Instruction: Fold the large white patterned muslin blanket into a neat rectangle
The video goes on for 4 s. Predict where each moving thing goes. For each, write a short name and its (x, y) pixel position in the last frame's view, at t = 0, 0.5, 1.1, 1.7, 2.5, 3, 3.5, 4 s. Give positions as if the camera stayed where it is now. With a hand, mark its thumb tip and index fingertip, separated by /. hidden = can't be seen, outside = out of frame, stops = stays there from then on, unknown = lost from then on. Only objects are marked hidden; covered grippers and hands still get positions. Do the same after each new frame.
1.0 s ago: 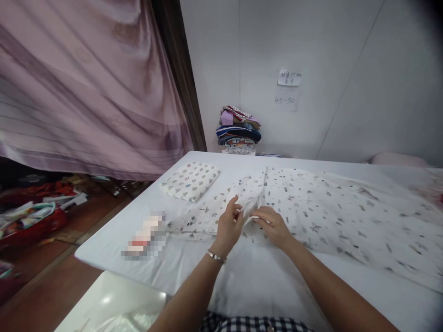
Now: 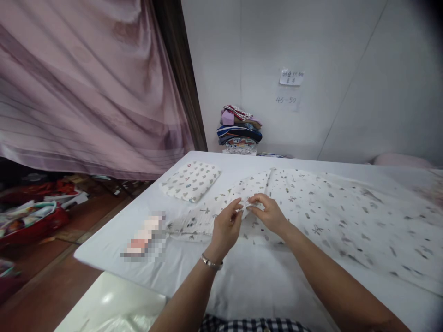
large white patterned muslin blanket: (318, 212) (317, 212) (311, 208) (264, 207) (245, 199) (244, 199) (245, 198) (253, 203)
left hand: (240, 214)/(240, 200) (241, 213)/(240, 199) (218, 173)/(217, 179) (200, 150)/(199, 153) (198, 156)/(198, 159) (198, 155)/(198, 159) (196, 152)/(196, 157) (195, 152)/(195, 158)
right hand: (250, 207)/(250, 204) (249, 206)/(252, 207) (254, 203)/(248, 197) (269, 193)/(265, 190) (245, 158)/(244, 161) (244, 163)/(245, 165) (247, 165)/(246, 163) (266, 171)/(266, 170)

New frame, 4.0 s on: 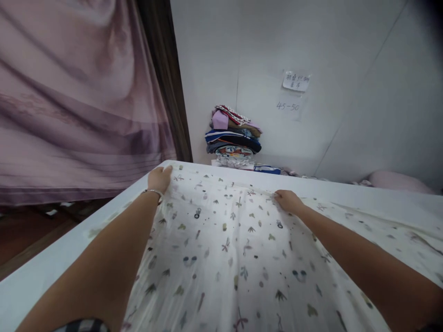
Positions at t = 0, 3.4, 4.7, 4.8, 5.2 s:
large white patterned muslin blanket: (263, 258) (293, 256) (287, 252) (282, 251) (278, 251)
left hand: (170, 168)/(170, 176) (196, 201)/(192, 186) (200, 200)/(193, 187) stops
right hand: (276, 197)/(274, 195) (393, 212)/(387, 207) (387, 193)/(381, 190) (372, 196)/(365, 188) (326, 197)/(320, 193)

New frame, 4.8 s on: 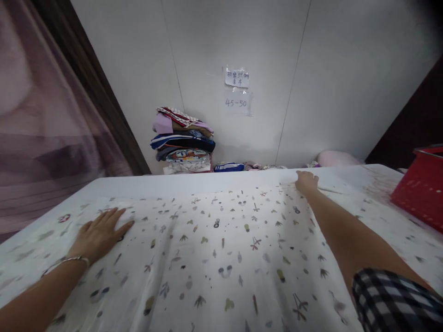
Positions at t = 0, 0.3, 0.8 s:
right hand: (301, 179)/(297, 173) (267, 188)/(263, 185) (266, 183)/(262, 183)

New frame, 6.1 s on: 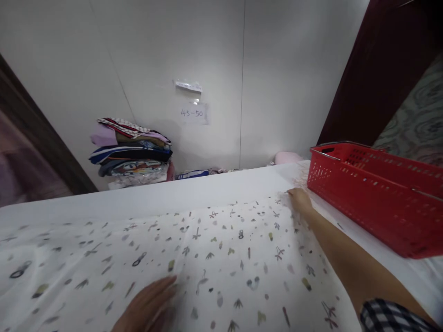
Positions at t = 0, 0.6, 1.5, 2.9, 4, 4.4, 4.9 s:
large white patterned muslin blanket: (194, 263) (200, 264) (209, 260) (181, 267) (160, 315) (171, 306) (190, 278)
right hand: (291, 196)/(288, 194) (273, 197)/(270, 197) (261, 199)/(260, 197) (345, 254)/(344, 243) unknown

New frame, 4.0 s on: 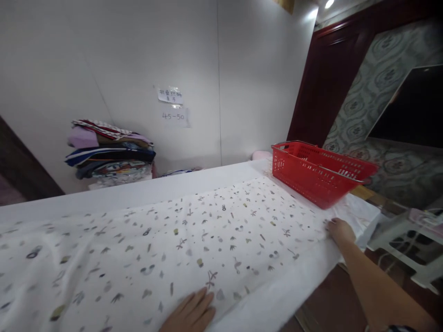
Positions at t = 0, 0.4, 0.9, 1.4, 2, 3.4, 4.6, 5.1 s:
large white patterned muslin blanket: (170, 254) (175, 255) (185, 243) (189, 241) (188, 242) (190, 236) stops
left hand: outside/(218, 308) (201, 246)/(201, 230) (193, 207)/(193, 206) (196, 195)/(197, 198) (196, 195)/(195, 197) (208, 200)/(209, 195) unknown

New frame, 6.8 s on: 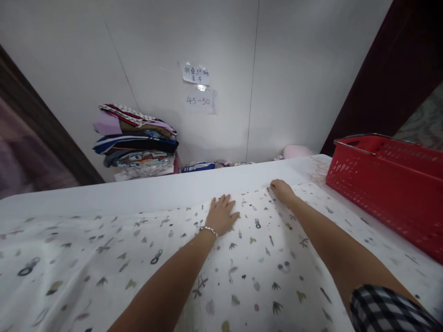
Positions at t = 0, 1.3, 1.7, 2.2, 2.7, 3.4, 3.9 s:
large white patterned muslin blanket: (211, 263) (216, 262) (217, 256) (217, 257) (218, 257) (211, 265) (199, 294)
left hand: (238, 213)/(235, 202) (227, 198)/(228, 196) (241, 208)/(238, 199) (241, 208)/(238, 199) (240, 208)/(238, 199) (241, 209)/(239, 200) (236, 244)/(235, 223)
right hand: (273, 188)/(271, 190) (254, 191)/(252, 193) (283, 189)/(278, 187) (291, 187)/(288, 187) (294, 186)/(289, 182) (295, 197)/(296, 192) unknown

